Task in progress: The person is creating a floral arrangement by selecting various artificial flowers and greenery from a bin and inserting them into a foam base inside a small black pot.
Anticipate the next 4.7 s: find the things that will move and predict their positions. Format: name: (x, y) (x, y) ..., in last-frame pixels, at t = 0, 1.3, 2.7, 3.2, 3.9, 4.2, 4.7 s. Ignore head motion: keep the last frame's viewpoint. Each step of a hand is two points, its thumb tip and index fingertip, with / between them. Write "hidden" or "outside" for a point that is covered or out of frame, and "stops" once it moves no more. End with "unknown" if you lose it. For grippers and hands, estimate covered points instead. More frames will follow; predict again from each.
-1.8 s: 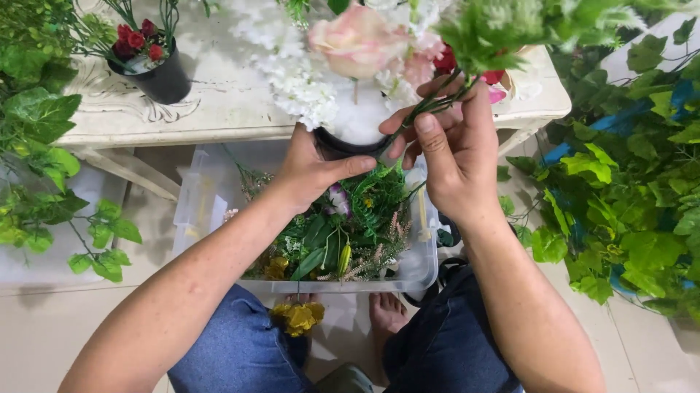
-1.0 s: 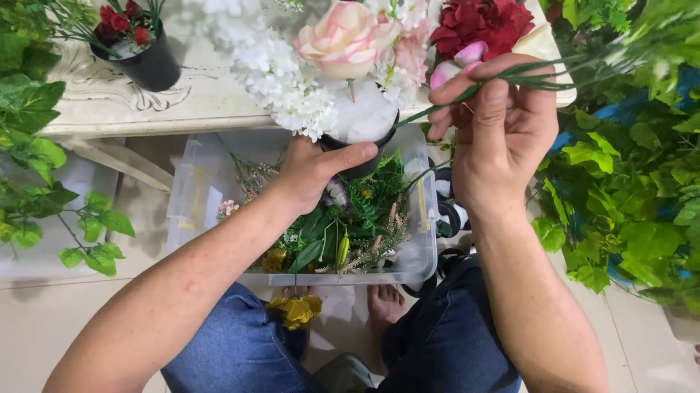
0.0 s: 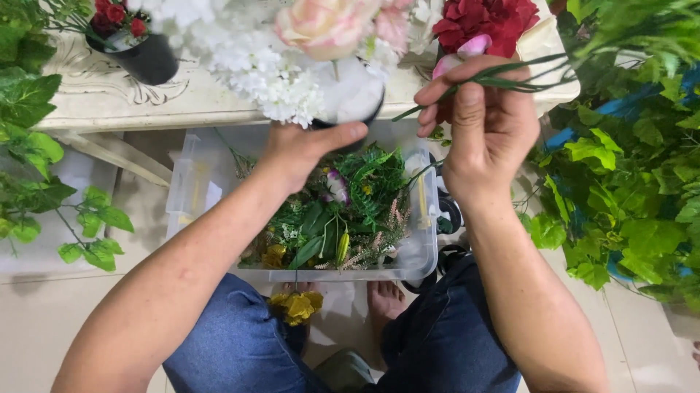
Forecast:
black pot with white foam and white blossoms: (346, 104) (328, 53) (345, 117) (351, 127) (384, 200) (388, 212) (388, 210)
leafy green sprig with small white flowers: (623, 42) (634, 31) outside outside (519, 3) (439, 7) (462, 4)
pink and cream rose: (326, 26) outside (338, 35) (342, 47) (411, 118) (428, 138) (417, 138)
left hand: (361, 129)/(327, 84) (351, 82)/(303, 20) (367, 144)/(342, 97) (362, 156)/(349, 108) (363, 221)/(410, 170) (363, 233)/(409, 188) (362, 234)/(409, 182)
right hand: (470, 85)/(454, 77) (473, 78)/(454, 82) (453, 85)/(412, 83) (497, 65)/(460, 54) (461, 58)/(445, 42) (441, 85)/(410, 81) (452, 80)/(426, 92)

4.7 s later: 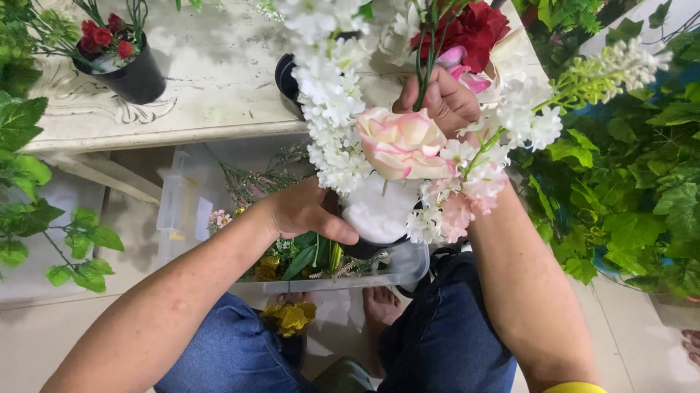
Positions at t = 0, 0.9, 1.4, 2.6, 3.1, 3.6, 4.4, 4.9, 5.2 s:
black pot with white foam and white blossoms: (377, 214) (379, 205) (380, 207) (378, 215) (379, 213) (375, 211) (368, 202) (365, 196) (361, 195)
leafy green sprig with small white flowers: (435, 20) (436, 20) (457, 23) (433, 22) (448, 35) (423, 37) (402, 38) (398, 35) (382, 31)
pink and cream rose: (401, 144) (399, 131) (402, 132) (408, 145) (409, 142) (401, 143) (392, 127) (386, 119) (380, 115)
left hand: (353, 238)/(396, 187) (354, 230)/(392, 190) (355, 228)/(392, 184) (351, 231)/(391, 199) (351, 230)/(392, 191) (352, 231)/(387, 185) (348, 221)/(380, 184) (353, 220)/(382, 163) (355, 217)/(379, 160)
right hand: (430, 89)/(407, 101) (423, 86)/(409, 108) (443, 72)/(421, 90) (430, 92)/(404, 109) (442, 90)/(421, 100) (424, 88)/(406, 102) (390, 114)/(382, 99) (392, 113)/(386, 106) (391, 110)/(385, 100)

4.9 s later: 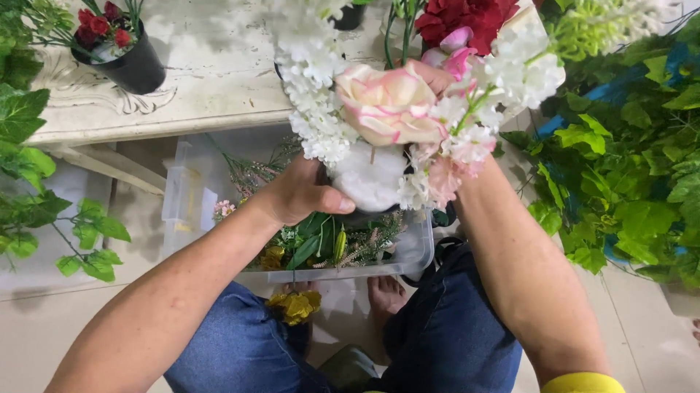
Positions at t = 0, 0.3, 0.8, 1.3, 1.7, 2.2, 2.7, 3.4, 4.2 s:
black pot with white foam and white blossoms: (367, 186) (364, 184) (364, 180) (371, 187) (367, 181) (363, 167) (352, 161) (365, 177) (347, 146)
leafy green sprig with small white flowers: (401, 16) (384, 13) outside (366, 13) (354, 15) (351, 8) (331, 8) (376, 29) outside
pink and cream rose: (388, 105) (382, 101) (381, 96) (390, 115) (384, 104) (373, 83) (356, 82) (381, 105) (350, 68)
left hand: (356, 210)/(385, 151) (357, 206)/(382, 148) (344, 201)/(381, 158) (353, 208)/(384, 150) (357, 208)/(384, 150) (362, 192)/(382, 147) (349, 189)/(363, 133) (360, 207)/(379, 143) (341, 175)/(355, 118)
right hand: (396, 99)/(390, 92) (395, 97)/(388, 86) (395, 81)/(390, 63) (419, 96)/(388, 74) (449, 119)/(377, 80) (426, 106)/(385, 70) (420, 75)/(396, 61) (441, 66)/(402, 58) (393, 60)/(384, 53)

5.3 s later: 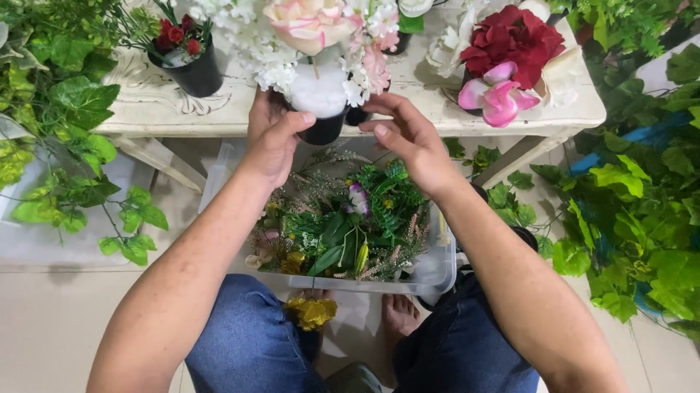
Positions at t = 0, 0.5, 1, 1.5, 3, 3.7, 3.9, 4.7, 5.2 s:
black pot with white foam and white blossoms: (319, 100) (319, 107) (334, 119) (340, 131) (329, 144) (340, 150) stops
pink and cream rose: (311, 22) (310, 32) (327, 44) hidden hidden hidden hidden hidden hidden
empty black pot: (359, 111) (384, 86) (407, 81) hidden hidden hidden hidden hidden hidden
golden yellow flower: (312, 311) (312, 311) (312, 311) (312, 311) (296, 290) hidden hidden hidden hidden
yellow-green lily bud with long leaves: (362, 258) (362, 258) (362, 258) (362, 258) hidden (356, 257) (341, 251) (264, 218) (198, 190)
left hand: (317, 115)/(291, 67) (313, 125)/(290, 78) (324, 137)/(313, 90) (331, 148)/(332, 104) (318, 165)/(322, 113) (331, 170)/(333, 125) (334, 169)/(336, 120) stops
right hand: (377, 128)/(372, 96) (375, 111)/(380, 107) (392, 115)/(406, 86) (371, 199)/(373, 204) (352, 214)/(331, 187) (354, 226)/(373, 170) (354, 265)/(364, 209) (338, 204)/(346, 159) (306, 213)/(309, 201)

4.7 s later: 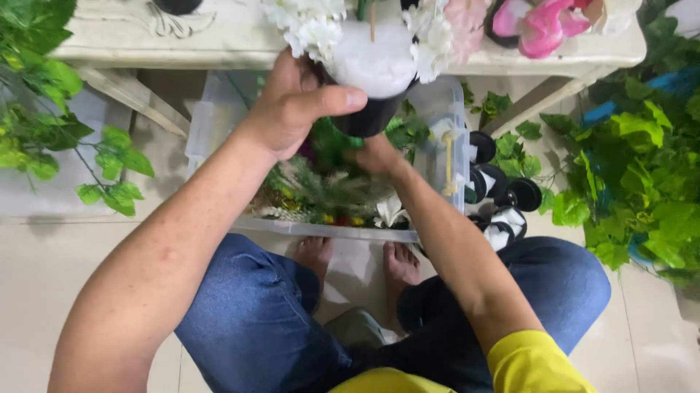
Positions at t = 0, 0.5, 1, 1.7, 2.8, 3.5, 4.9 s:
black pot with white foam and white blossoms: (370, 74) (370, 73) (370, 83) (373, 88) (372, 88) (366, 82) (359, 71)
yellow-green lily bud with long leaves: (261, 159) (187, 126) (205, 140) stops
small white lily flower: (389, 212) (389, 212) (389, 212) (389, 220) (375, 201) (415, 189) (415, 189)
left hand: (357, 100)/(360, 35) (356, 97)/(363, 33) (356, 101)/(362, 40) (359, 107)/(363, 47) (359, 105)/(369, 48) (349, 105)/(359, 44) (350, 86)/(352, 27)
right hand: (342, 151)/(351, 100) (309, 160)/(313, 146) (387, 163)/(379, 156) (392, 227)/(380, 223) (368, 151)/(360, 141) (380, 197)/(383, 202) (420, 148)/(401, 139)

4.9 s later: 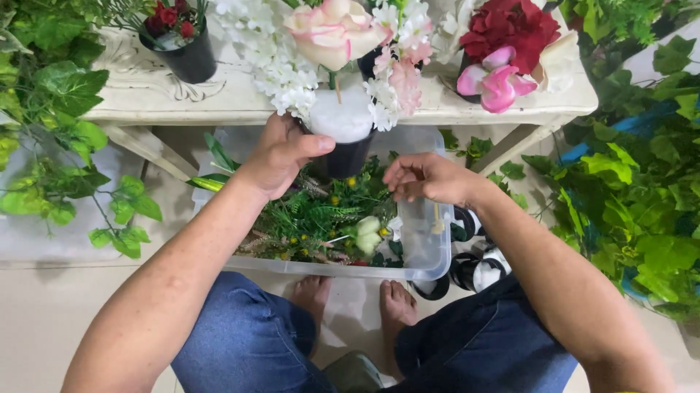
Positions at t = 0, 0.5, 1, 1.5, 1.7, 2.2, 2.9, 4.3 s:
black pot with white foam and white blossoms: (340, 129) (347, 135) (348, 136) (352, 134) (352, 135) (329, 125) (346, 130) (376, 158)
leafy green sprig with small white flowers: hidden hidden hidden outside outside (270, 2) outside (406, 13)
pink and cream rose: (332, 33) (339, 42) (345, 51) (354, 50) (354, 51) (319, 36) (346, 51) (396, 57)
pale green rose: (367, 234) (367, 234) hidden hidden hidden (392, 215) (423, 128) (429, 122)
left hand: (332, 141)/(335, 95) (335, 150)/(337, 102) (342, 152)/(346, 100) (344, 156)/(347, 100) (346, 157)/(346, 102) (328, 143)/(325, 90) (340, 153)/(332, 92) (388, 142)/(386, 98)
right hand: (403, 189)/(385, 182) (375, 225)/(376, 231) (336, 253)/(338, 249) (337, 262)/(339, 257) (338, 258)/(340, 251) (407, 180)/(404, 185) (430, 168)/(423, 137) (402, 132)/(409, 127)

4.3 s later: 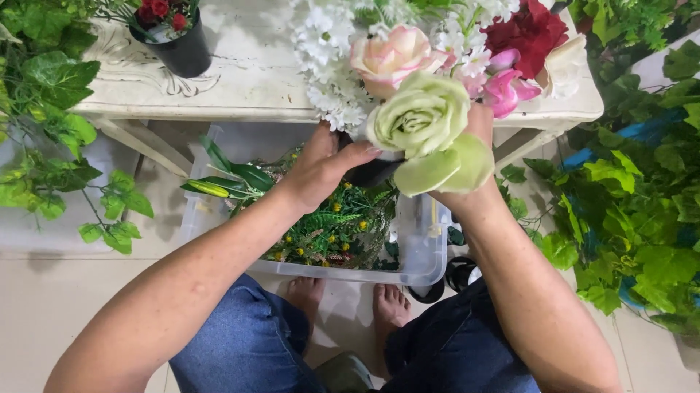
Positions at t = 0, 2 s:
black pot with white foam and white blossoms: (370, 162) (379, 140)
leafy green sprig with small white flowers: (405, 11) (382, 27)
pink and cream rose: (394, 57) (538, 73)
pale green rose: (427, 126) (536, 219)
left hand: (382, 146)/(383, 99) (371, 142)/(384, 143)
right hand: (397, 136)/(405, 130) (443, 98)/(443, 93)

